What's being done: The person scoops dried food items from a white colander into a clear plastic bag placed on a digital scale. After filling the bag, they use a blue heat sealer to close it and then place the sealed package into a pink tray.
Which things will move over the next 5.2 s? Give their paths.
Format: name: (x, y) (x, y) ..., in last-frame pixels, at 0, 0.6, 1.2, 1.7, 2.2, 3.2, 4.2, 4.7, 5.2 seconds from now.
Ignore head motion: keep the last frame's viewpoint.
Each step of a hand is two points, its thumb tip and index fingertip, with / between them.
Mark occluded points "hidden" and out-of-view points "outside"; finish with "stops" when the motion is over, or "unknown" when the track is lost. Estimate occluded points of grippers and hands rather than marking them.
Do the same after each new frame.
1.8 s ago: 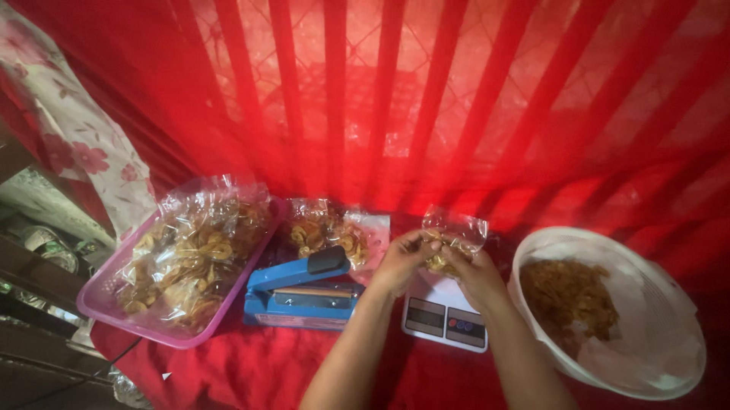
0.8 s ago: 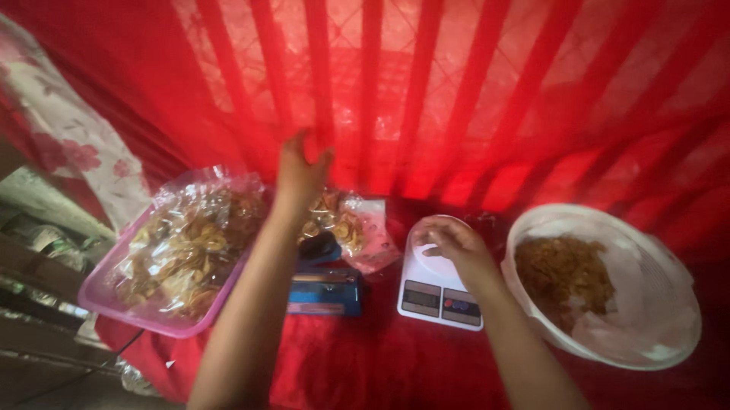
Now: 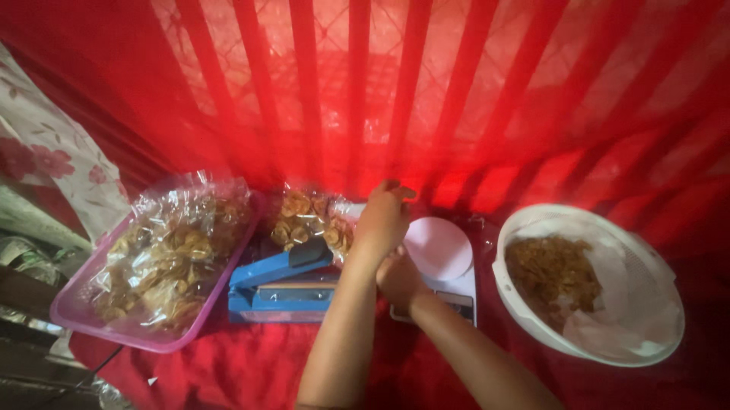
small clear plastic bag: (386, 237) (443, 221) (449, 218) (454, 224) (479, 235) (478, 247) (490, 251) (480, 243) (484, 243)
left hand: (402, 207)/(410, 195) (414, 172)/(436, 184) (447, 203)/(439, 208) (449, 203)/(441, 206) (472, 227)/(478, 224) (471, 234)/(487, 227) (487, 259)/(500, 241) (468, 246)/(486, 221) (468, 247)/(484, 225)
right hand: (376, 270)/(372, 264) (488, 214)/(484, 206) (454, 215)/(473, 195) (482, 220)/(475, 207) (495, 225)/(496, 210) (565, 307)/(569, 305) (490, 251)/(496, 249) (580, 292)/(585, 291) (575, 296)/(579, 293)

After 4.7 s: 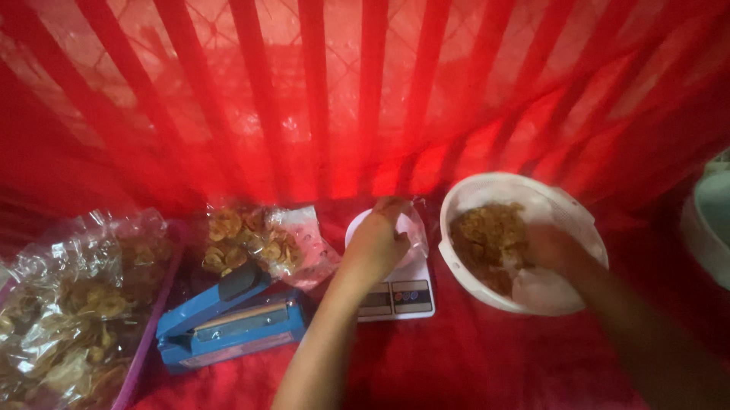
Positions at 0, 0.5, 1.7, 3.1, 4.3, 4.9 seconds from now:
small clear plastic bag: (413, 231) (418, 231) (418, 234) (428, 239) (423, 232) (421, 233)
left hand: (403, 237)/(414, 209) (403, 238)/(414, 212) (406, 245)/(417, 216) (428, 252)/(428, 230) (411, 243)/(420, 217) (409, 245)/(419, 217)
right hand: (512, 253)/(516, 251) (510, 257)/(512, 253) (514, 271)/(512, 263) (442, 241)/(435, 238) (523, 228)/(535, 225) (520, 234)/(522, 232)

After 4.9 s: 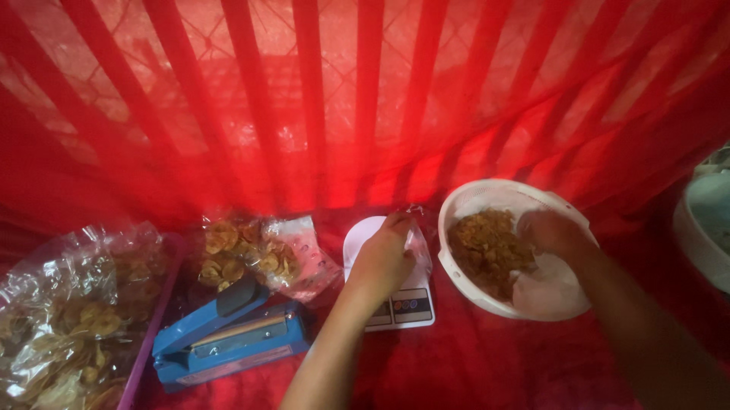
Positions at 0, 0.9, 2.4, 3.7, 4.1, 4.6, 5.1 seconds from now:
left hand: (406, 253)/(415, 225) (429, 253)/(428, 232) (413, 253)/(418, 225) (394, 244)/(401, 209) stops
right hand: (515, 238)/(517, 235) (447, 242)/(443, 239) (499, 246)/(504, 244) (525, 260)/(530, 254) (517, 252)/(521, 246) (513, 247)/(516, 241) (510, 266)/(510, 244)

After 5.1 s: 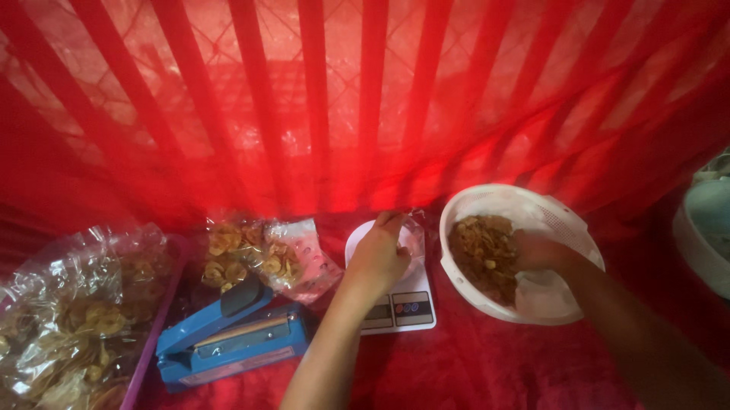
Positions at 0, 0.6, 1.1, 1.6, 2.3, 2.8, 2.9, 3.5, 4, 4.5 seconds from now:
right hand: (512, 272)/(512, 250) (492, 275)/(494, 253) (495, 235)/(488, 226) (509, 262)/(497, 254) (495, 249)/(488, 243) (499, 255)/(496, 240) (513, 243)/(507, 231) (517, 265)/(515, 265) (505, 265)/(492, 257) (500, 257)/(496, 249)

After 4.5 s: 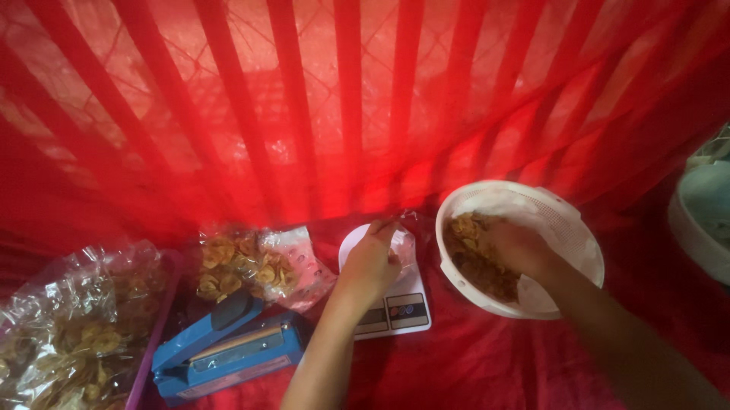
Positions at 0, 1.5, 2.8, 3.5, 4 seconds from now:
left hand: (390, 257)/(398, 221) (393, 256)/(399, 223) (393, 257)/(401, 225) (392, 257)/(402, 226) (404, 264)/(407, 239)
right hand: (491, 254)/(487, 246) (494, 253)/(484, 243) (472, 222)/(469, 224) (461, 226)/(464, 225) (451, 221)/(459, 221)

